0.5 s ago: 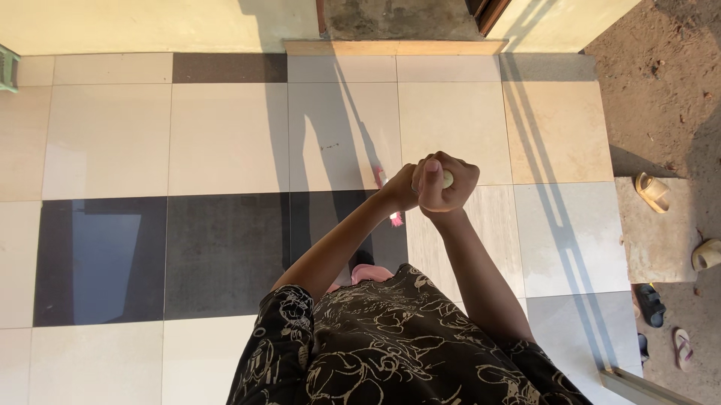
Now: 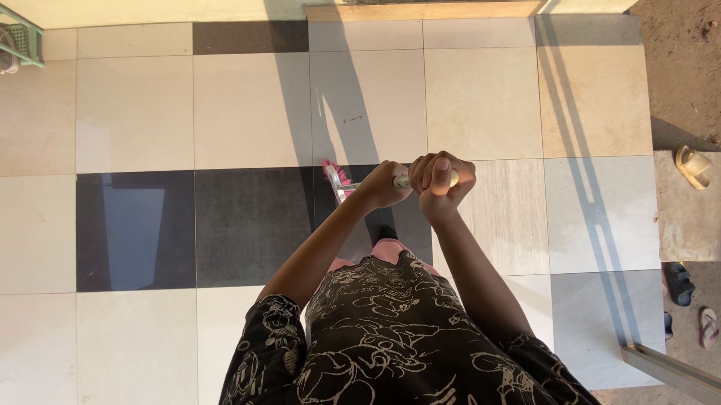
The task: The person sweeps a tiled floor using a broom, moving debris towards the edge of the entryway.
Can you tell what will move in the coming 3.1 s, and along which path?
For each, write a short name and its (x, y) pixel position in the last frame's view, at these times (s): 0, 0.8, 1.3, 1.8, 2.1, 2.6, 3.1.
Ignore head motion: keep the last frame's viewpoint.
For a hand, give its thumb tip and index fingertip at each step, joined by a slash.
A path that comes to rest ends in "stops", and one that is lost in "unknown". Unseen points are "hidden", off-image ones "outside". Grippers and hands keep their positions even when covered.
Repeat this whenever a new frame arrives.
pink-bristled broom: (360, 186) (282, 215) (307, 201) (289, 212) (279, 212) (264, 215) (259, 219)
left hand: (410, 187)/(404, 190) (346, 220)/(340, 223) (355, 237)/(353, 233) (351, 226)/(349, 224) (342, 226)/(340, 223) (330, 227)/(319, 227) (335, 227)/(320, 228)
right hand: (442, 157)/(431, 186) (378, 199)/(371, 224) (266, 242)/(289, 260) (327, 213)/(335, 231) (320, 211)/(324, 230) (319, 210)/(321, 230) (330, 208)/(344, 227)

